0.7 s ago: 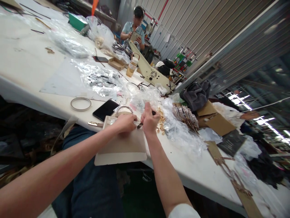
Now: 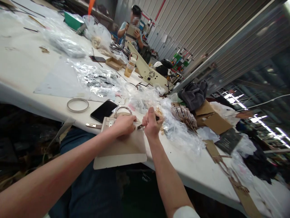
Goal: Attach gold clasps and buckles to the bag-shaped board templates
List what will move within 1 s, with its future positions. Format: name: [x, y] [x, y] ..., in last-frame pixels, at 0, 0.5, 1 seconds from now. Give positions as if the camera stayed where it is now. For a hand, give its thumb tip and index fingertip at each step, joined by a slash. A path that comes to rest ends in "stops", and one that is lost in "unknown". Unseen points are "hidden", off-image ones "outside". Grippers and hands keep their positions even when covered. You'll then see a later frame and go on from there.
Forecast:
black metal hand tool: [148, 122] [149, 122] [164, 135]
right hand: [150, 107]/[149, 122] [152, 108]/[149, 123] [157, 130]/[166, 141]

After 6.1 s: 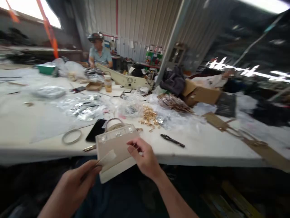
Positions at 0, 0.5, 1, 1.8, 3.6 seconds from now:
long beige tape strip: [105, 160] [111, 159] [108, 147] [115, 136] [93, 160]
left hand: [102, 169]/[100, 173] [108, 166]/[104, 176] [108, 149]/[99, 162] [109, 137]/[105, 141] [100, 155]/[95, 170]
right hand: [127, 147]/[126, 147] [119, 153]/[119, 154] [118, 144]/[119, 147] [121, 134]/[120, 137] [114, 145]/[111, 136]

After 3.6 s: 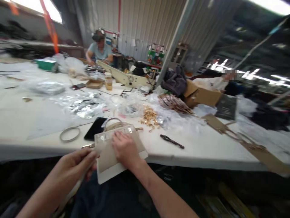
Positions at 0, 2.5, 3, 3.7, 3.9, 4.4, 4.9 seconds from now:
bag-shaped panel with handle and gold clasps: [119, 151] [113, 147] [115, 148] [109, 152] stops
long beige tape strip: [91, 159] [104, 151] [112, 155] [126, 156] [128, 154] [130, 155] [133, 156]
left hand: [98, 155]/[93, 169] [108, 153]/[110, 167] [114, 159]/[115, 175] [129, 160]/[128, 170] [131, 160]/[129, 173] [130, 158]/[132, 172] [137, 160]/[127, 140]
right hand: [113, 143]/[111, 135] [99, 141]/[102, 147] [129, 136]/[132, 132] [128, 150]/[130, 151] [132, 149]/[134, 151] [132, 151]/[134, 154] [137, 148]/[138, 150]

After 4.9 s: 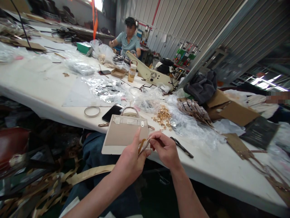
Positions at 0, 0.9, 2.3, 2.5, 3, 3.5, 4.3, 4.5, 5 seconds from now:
bag-shaped panel with handle and gold clasps: [126, 134] [126, 134] [126, 134] [126, 134] [128, 133] [128, 134] [130, 134] [129, 136] [189, 126]
long beige tape strip: [145, 145] [147, 134] [144, 129] [143, 129] [130, 126] [101, 115] [109, 112] [105, 111] [106, 113]
left hand: [149, 149]/[142, 129] [152, 133]/[151, 144] [147, 132]/[149, 136] [146, 133]/[147, 136] [134, 131]/[132, 138] [105, 119]/[100, 126] [113, 116]/[108, 123] [110, 114]/[106, 121] [110, 117]/[106, 123]
right hand: [151, 139]/[150, 142] [151, 127]/[150, 129] [143, 125]/[143, 128] [143, 125]/[143, 128] [143, 124]/[143, 125] [145, 127]/[149, 129] unknown

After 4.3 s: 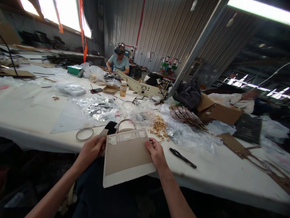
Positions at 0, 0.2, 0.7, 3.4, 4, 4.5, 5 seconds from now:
bag-shaped panel with handle and gold clasps: [128, 156] [127, 160] [185, 142] [138, 158] [134, 160] [139, 159] [157, 134]
long beige tape strip: [103, 134] [99, 134] [100, 135] [100, 147] [83, 157] [82, 160] [75, 167]
left hand: [108, 137]/[103, 145] [105, 136]/[101, 144] [105, 139]/[101, 146] [109, 141]/[105, 152] [89, 149]/[84, 165] [78, 159]/[74, 158] [68, 167]/[69, 166]

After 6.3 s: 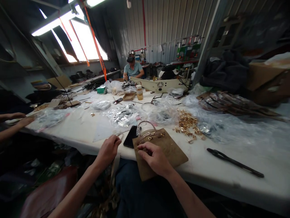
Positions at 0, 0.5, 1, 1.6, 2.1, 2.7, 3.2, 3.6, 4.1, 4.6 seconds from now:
bag-shaped panel with handle and gold clasps: [159, 153] [162, 153] [161, 153] [159, 152] [158, 153] [157, 154] [154, 155] [154, 155] [156, 155] [156, 154]
long beige tape strip: [118, 145] [130, 148] [130, 147] [132, 150] [134, 153] [116, 160] [116, 158] [114, 169] [115, 161] [115, 161]
left hand: [120, 141]/[119, 145] [127, 155]/[128, 156] [130, 151]/[132, 144] [133, 151]/[136, 153] [134, 152]/[133, 156] [123, 140]/[125, 140] [116, 141]/[118, 132] [120, 143]/[123, 136] [147, 154]/[151, 144] [151, 153]/[155, 141]
right hand: [140, 152]/[137, 149] [134, 150]/[132, 143] [137, 148]/[136, 151] [140, 149]/[137, 152] [141, 150]/[137, 153] [147, 145]/[143, 146] [156, 144]/[152, 137] [155, 143]/[152, 141] [155, 142]/[151, 139] [155, 141]/[151, 138]

